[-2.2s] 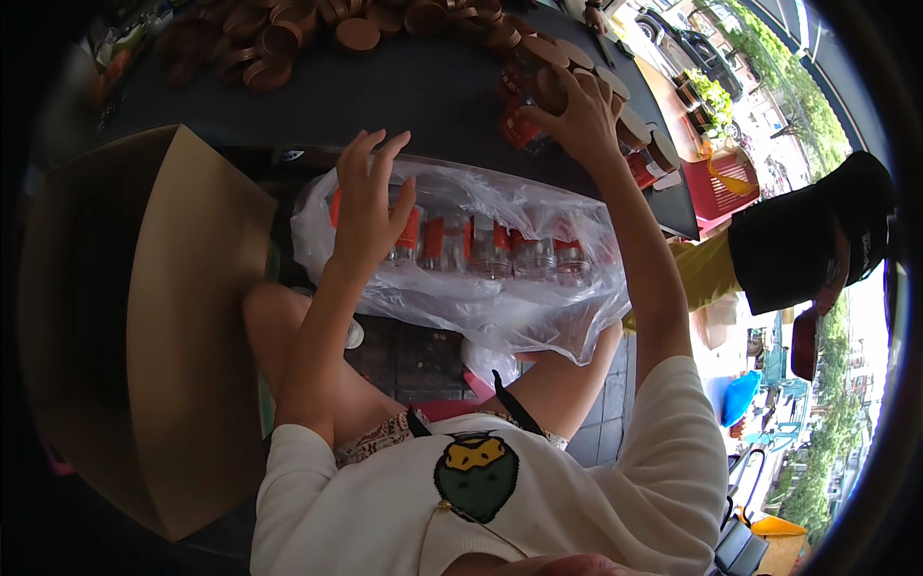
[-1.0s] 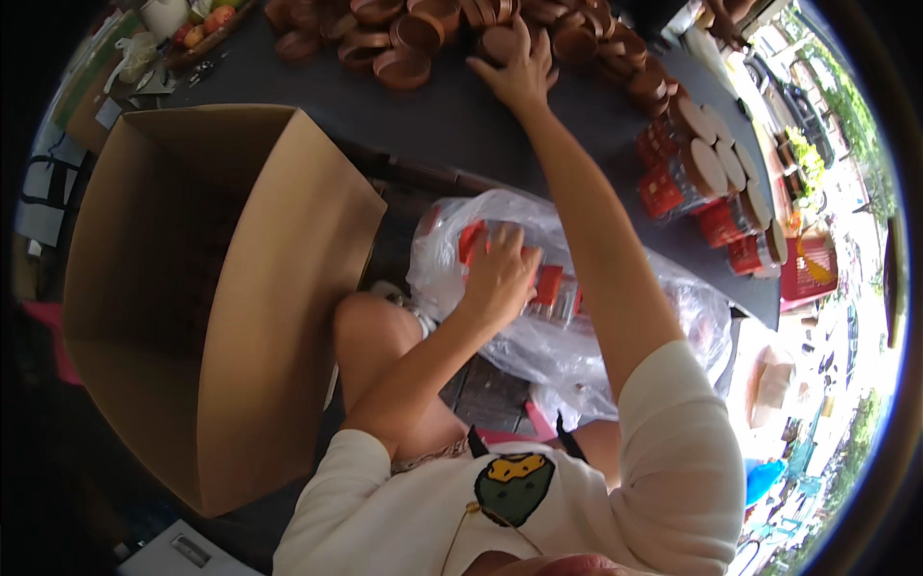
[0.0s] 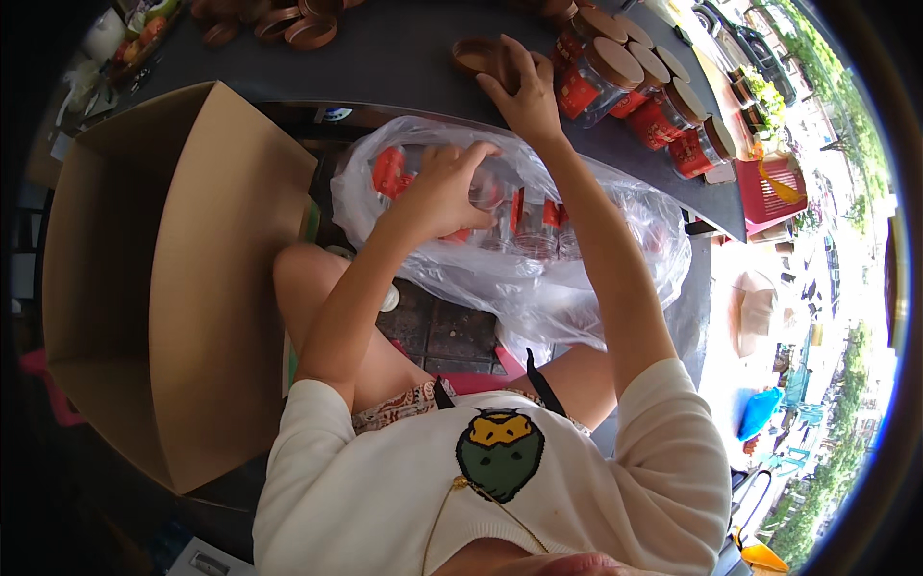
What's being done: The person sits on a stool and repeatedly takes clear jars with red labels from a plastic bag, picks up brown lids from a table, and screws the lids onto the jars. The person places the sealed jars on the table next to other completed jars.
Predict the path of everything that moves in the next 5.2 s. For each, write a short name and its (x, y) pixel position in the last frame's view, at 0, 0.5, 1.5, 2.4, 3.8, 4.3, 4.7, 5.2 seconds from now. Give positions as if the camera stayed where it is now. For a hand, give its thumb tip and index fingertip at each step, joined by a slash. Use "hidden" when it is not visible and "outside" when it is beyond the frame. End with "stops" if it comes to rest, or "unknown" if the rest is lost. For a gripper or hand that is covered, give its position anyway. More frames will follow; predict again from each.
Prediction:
clear jar with red label: (473, 194) (457, 116) (561, 218) (613, 198) (635, 130) stops
brown lid: (508, 66) (526, 95) (630, 231) (644, 168) hidden hidden hidden hidden
clear jar with red label: hidden hidden hidden hidden (475, 199) (518, 182) (513, 207) (536, 249)
brown lid: (475, 56) (475, 56) (475, 56) (475, 56) (601, 232) (548, 214) (561, 235) (586, 246)
left hand: (486, 210)/(485, 150) (412, 102)/(418, 82) (539, 256)/(534, 174) (555, 250)/(566, 236) (491, 206)/(473, 167) (485, 202)/(467, 193) (489, 208)/(477, 173) (518, 258)/(508, 206)
right hand: (481, 78)/(505, 39) (524, 100)/(527, 49) (631, 225)/(622, 178) (618, 192)/(650, 168) (648, 225)/(604, 198) (554, 227)/(563, 196) (573, 254)/(583, 196) (608, 277)/(603, 214)

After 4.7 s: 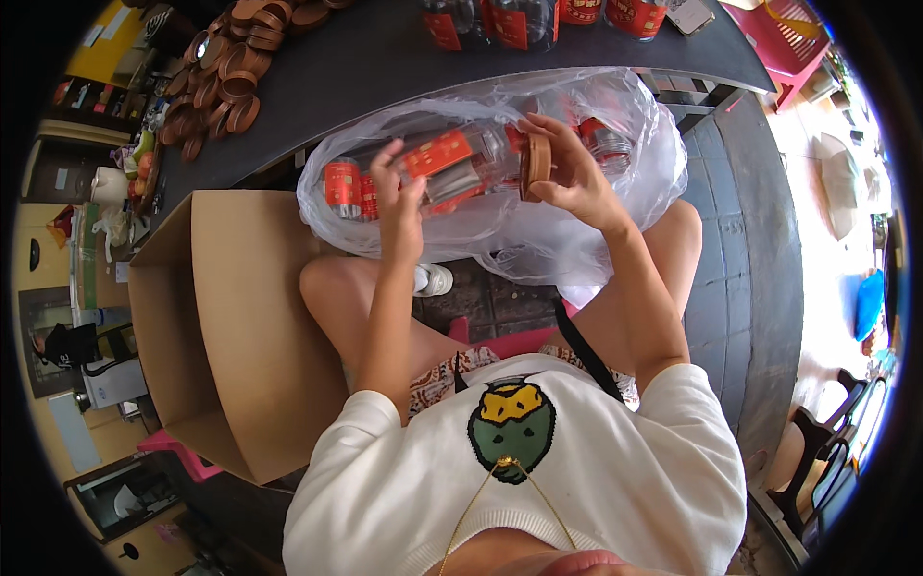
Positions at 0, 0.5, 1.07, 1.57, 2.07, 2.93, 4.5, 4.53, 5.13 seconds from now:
clear jar with red label: (457, 164) (473, 200) (485, 199) (500, 190) (369, 66) (400, 37) stops
brown lid: (535, 167) (542, 170) (549, 169) (553, 148) (352, 35) hidden hidden hidden hidden
clear jar with red label: hidden hidden hidden hidden hidden hidden (515, 183) (517, 181) (481, 202)
brown lid: hidden hidden hidden hidden hidden (358, 100) (545, 161) (547, 161) (551, 171)
left hand: (421, 180)/(408, 151) (440, 221)/(427, 172) (487, 217)/(443, 174) (497, 252)/(451, 153) (402, 64)/(339, 43) (349, 128)/(342, 124) (525, 187)/(506, 158) (525, 188)/(508, 155) (434, 218)/(427, 178)
right hand: (532, 185)/(528, 117) (550, 199)/(529, 128) (556, 181)/(533, 132) (564, 149)/(533, 112) (528, 161)/(515, 137) (518, 187)/(508, 152) (553, 132)/(532, 126) (554, 131)/(532, 124) (554, 200)/(543, 125)

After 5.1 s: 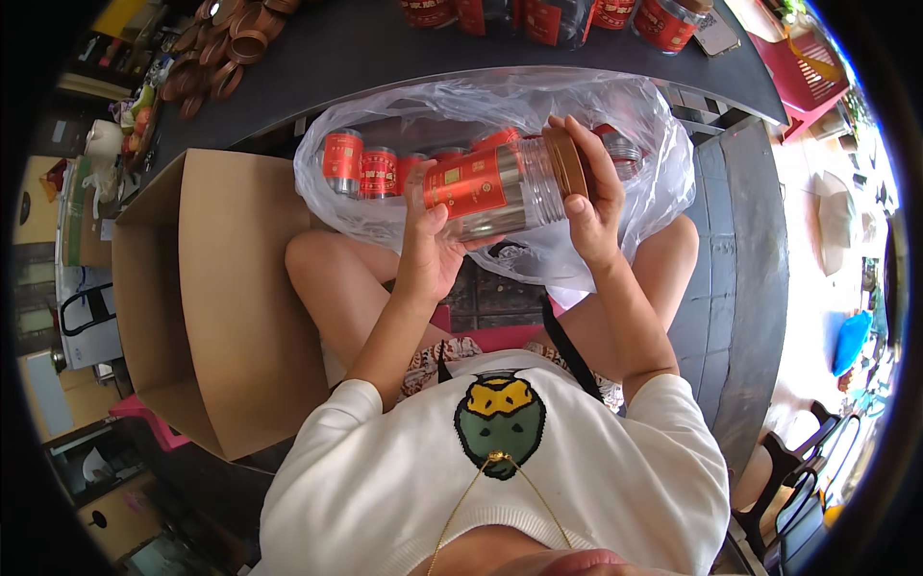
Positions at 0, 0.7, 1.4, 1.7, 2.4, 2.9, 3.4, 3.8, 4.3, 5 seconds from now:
clear jar with red label: (490, 189) (503, 208) (496, 191) (497, 191) (504, 191) (498, 195) (530, 177) (512, 233) (354, 16) (368, 1)
brown lid: (567, 167) (568, 187) (557, 167) (555, 167) (573, 171) (563, 174) (461, 75) (391, 24) outside outside
left hand: (441, 198)/(436, 157) (451, 182)/(490, 193) (453, 180)/(453, 165) (456, 182)/(445, 160) (441, 177)/(456, 158) (461, 186)/(449, 159) (461, 149)/(476, 110) (523, 201)/(522, 163) (382, 6)/(319, 5) (369, 133)/(367, 127)
right hand: (568, 197)/(564, 121) (575, 219)/(552, 146) (563, 171)/(544, 131) (573, 159)/(546, 126) (578, 195)/(563, 126) (575, 183)/(551, 130) (609, 109)/(555, 80) (592, 125)/(545, 111) (574, 152)/(550, 147) (536, 165)/(528, 154)

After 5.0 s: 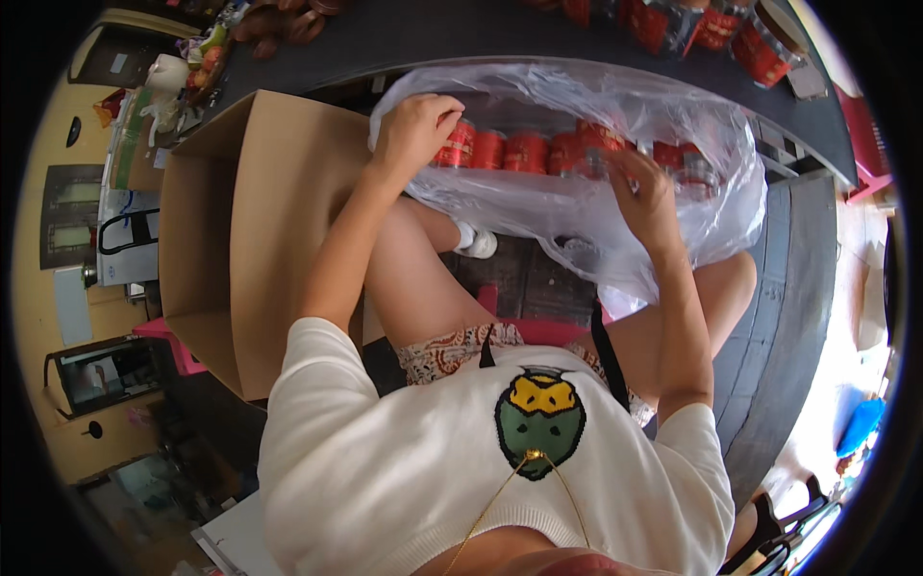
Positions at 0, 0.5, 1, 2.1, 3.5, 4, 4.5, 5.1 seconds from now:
clear jar with red label: (598, 147) (598, 147) (598, 147) (545, 167) (599, 201) (560, 117) outside outside
brown lid: hidden outside (510, 75) (677, 173) (676, 180) (572, 17) outside outside
left hand: (455, 100)/(454, 95) (372, 7)/outside (457, 90)/(462, 83) (505, 153)/(511, 116) (579, 252)/(566, 183) (558, 141)/(556, 81) (491, 3)/outside (344, 37)/(344, 35)
right hand: (618, 168)/(612, 154) (617, 170)/(610, 161) (586, 199)/(613, 132) (648, 170)/(643, 129) (650, 184)/(639, 129) (697, 183)/(660, 139) (640, 185)/(625, 165) (618, 178)/(607, 167)

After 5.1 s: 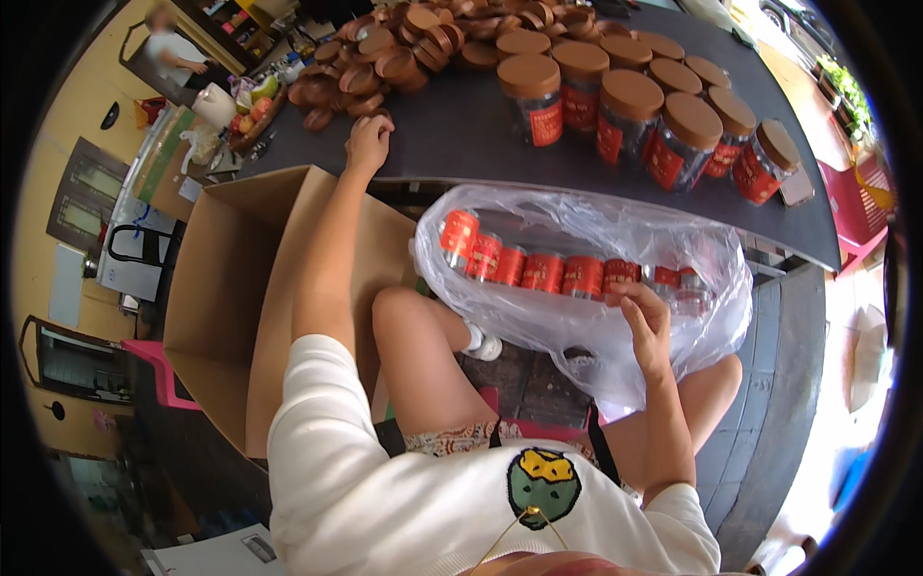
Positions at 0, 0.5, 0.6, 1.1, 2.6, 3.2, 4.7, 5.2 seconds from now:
clear jar with red label: hidden hidden hidden (668, 273) (610, 354) (607, 301) (613, 305) (611, 342)
brown lid: (375, 122) (636, 287) (654, 290) (727, 279) (664, 318) (653, 298) (672, 294) (633, 297)
left hand: (389, 133)/(390, 130) (601, 318)/(611, 315) (631, 316)/(637, 306) (668, 272)/(674, 252) (613, 322)/(627, 336) (626, 335)/(615, 275) (611, 352)/(616, 299) (601, 314)/(628, 321)
right hand: (622, 300)/(614, 290) (629, 302)/(623, 262) (648, 293)/(640, 259) (719, 273)/(715, 250) (674, 321)/(644, 279) (640, 295)/(638, 260) (681, 288)/(659, 248) (666, 284)/(632, 272)

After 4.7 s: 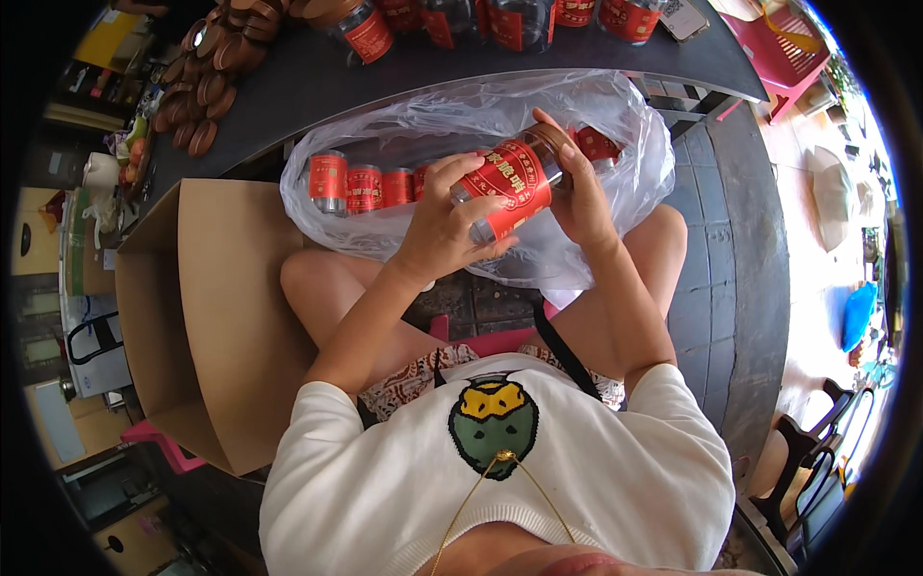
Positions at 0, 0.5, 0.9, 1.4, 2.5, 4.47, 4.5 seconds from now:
clear jar with red label: (361, 32) (361, 32) (361, 32) (361, 32) (361, 32) outside outside
brown lid: (332, 6) (332, 6) (332, 6) (332, 6) (332, 6) outside outside
clear jar with red label: (505, 189) (523, 229) (325, 109) (307, 75) (322, 75) (351, 11) (351, 11)
brown lid: (555, 151) (514, 168) (276, 91) (283, 47) (296, 45) outside outside
left hand: (514, 237)/(487, 177) (482, 200)/(525, 199) (338, 101)/(273, 89) (324, 59)/(262, 66) (332, 78)/(279, 48) outside outside
right hand: (570, 144)/(536, 114) (554, 147)/(514, 148) (548, 149)/(528, 140) (535, 156)/(520, 149) (522, 161)/(515, 147) (544, 21)/outside (542, 25)/outside

